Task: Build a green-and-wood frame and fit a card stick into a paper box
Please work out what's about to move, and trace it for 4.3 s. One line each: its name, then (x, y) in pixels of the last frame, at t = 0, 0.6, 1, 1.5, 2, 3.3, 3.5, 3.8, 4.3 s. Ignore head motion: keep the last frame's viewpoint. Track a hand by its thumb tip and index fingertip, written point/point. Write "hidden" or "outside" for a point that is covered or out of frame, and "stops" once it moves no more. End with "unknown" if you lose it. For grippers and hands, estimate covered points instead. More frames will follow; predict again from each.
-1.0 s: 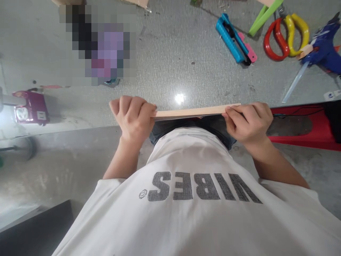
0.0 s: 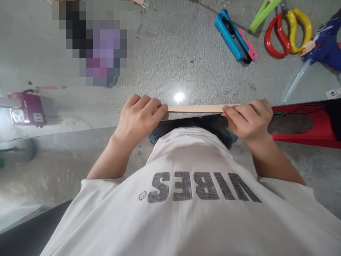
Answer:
folded peach card strip: (188, 109) (186, 81) (192, 46) (198, 50) (203, 48) (208, 81) (212, 95) (210, 96) (199, 100)
left hand: (154, 106)/(162, 111) (150, 70)/(157, 79) (149, 57)/(157, 65) (154, 66)/(156, 73) (160, 67)/(162, 74) (159, 96)/(163, 104) (174, 116)/(174, 102) (182, 121)/(172, 102) (184, 120)/(180, 102)
right hand: (217, 113)/(217, 111) (194, 72)/(194, 83) (175, 50)/(173, 60) (175, 59)/(175, 69) (166, 64)/(168, 72) (173, 87)/(178, 100) (175, 100)/(177, 111) (180, 105)/(177, 105) (189, 121)/(184, 104)

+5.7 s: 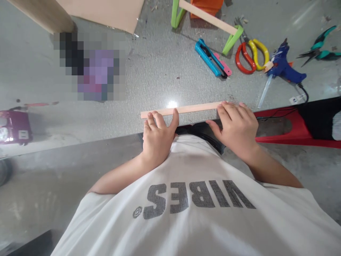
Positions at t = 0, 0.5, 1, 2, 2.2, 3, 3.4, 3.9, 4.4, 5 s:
folded peach card strip: (189, 109) (188, 111) (187, 116) (189, 114) (188, 114) (187, 115) (186, 109) (189, 109) stops
left hand: (169, 132)/(176, 110) (186, 130)/(184, 113) (205, 125)/(205, 110) (173, 127)/(166, 121) (169, 129)/(157, 122) (172, 136)/(158, 123) (172, 129)/(160, 113) (163, 128)/(164, 113) (169, 131)/(165, 112) (167, 131)/(163, 113)
right hand: (207, 120)/(213, 106) (211, 112)/(207, 110) (210, 117)/(207, 108) (203, 121)/(209, 112) (204, 119)/(210, 113) (204, 120)/(210, 112) (201, 121)/(212, 109) (166, 139)/(168, 113) (183, 132)/(189, 109) (210, 122)/(218, 107)

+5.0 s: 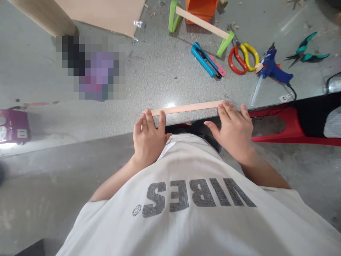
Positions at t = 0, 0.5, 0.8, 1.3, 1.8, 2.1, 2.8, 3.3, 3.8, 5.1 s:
folded peach card strip: (188, 108) (185, 113) (183, 116) (183, 120) (180, 118) (179, 117) (186, 121) (187, 108) (177, 79) (168, 88)
left hand: (165, 130)/(162, 112) (166, 114)/(164, 121) (164, 118)/(165, 119) (170, 125)/(168, 126) (158, 117)/(157, 121) (151, 121)/(155, 122) (163, 123)/(173, 123) (158, 113)/(161, 120) (156, 85)/(154, 91) (154, 90)/(153, 97)
right hand: (206, 120)/(214, 106) (212, 106)/(211, 109) (213, 109)/(206, 115) (200, 118)/(203, 122) (203, 110)/(202, 116) (203, 110)/(197, 116) (195, 120)/(198, 126) (190, 104)/(188, 111) (178, 80)/(180, 86) (166, 88)/(173, 95)

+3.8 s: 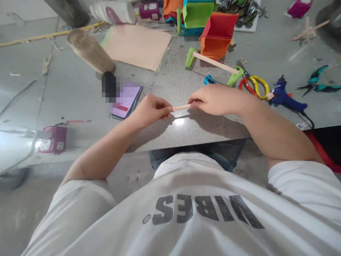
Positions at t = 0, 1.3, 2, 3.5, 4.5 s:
folded peach card strip: (191, 105) (182, 111) (177, 114) (168, 117) (186, 119)
left hand: (172, 110)/(170, 115) (170, 113)/(168, 119) (175, 115)/(175, 121) (173, 116)/(171, 122) (177, 119)/(179, 120)
right hand: (192, 106)/(193, 110) (180, 112)/(186, 117) (180, 114)/(183, 117) (189, 112)/(193, 115) (209, 113)/(215, 118)

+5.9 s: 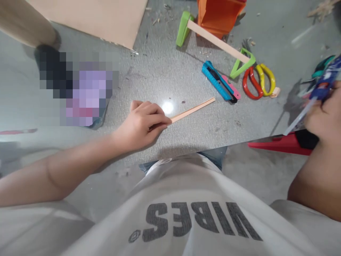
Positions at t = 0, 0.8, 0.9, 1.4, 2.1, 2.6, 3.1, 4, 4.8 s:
folded peach card strip: (178, 117) (165, 105) stops
blue hot glue gun: hidden (187, 105) (187, 105) (187, 106) (186, 102) (189, 95) (193, 90) (201, 75) (208, 60)
left hand: (164, 121)/(168, 125) (152, 112)/(154, 107) (151, 112)/(154, 106) (151, 112)/(154, 105) stops

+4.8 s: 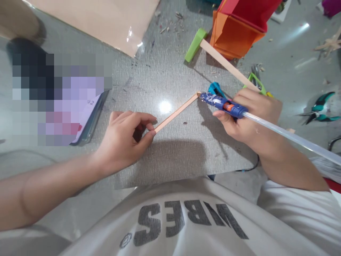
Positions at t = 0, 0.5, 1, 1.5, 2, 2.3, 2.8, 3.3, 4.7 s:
folded peach card strip: (165, 122) (166, 122) (166, 122) (166, 121) (166, 121) (166, 122) (167, 121) (168, 122) (170, 128)
blue hot glue gun: (224, 105) (226, 105) (215, 116) (206, 123) (207, 135) (209, 142) (325, 114) (303, 115) (303, 115)
left hand: (150, 127)/(154, 124) (149, 127)/(154, 124) (150, 127)/(155, 123) (148, 127)/(155, 122) (151, 127)/(155, 130) (151, 127)/(155, 130) (153, 127)/(158, 131) (153, 132)/(157, 136) (149, 135)/(156, 139)
right hand: (211, 111)/(227, 115) (210, 113)/(233, 117) (202, 122)/(224, 125) (196, 130)/(214, 129) (203, 155)/(202, 133) (204, 151)/(207, 137) (300, 100)/(310, 120) unknown

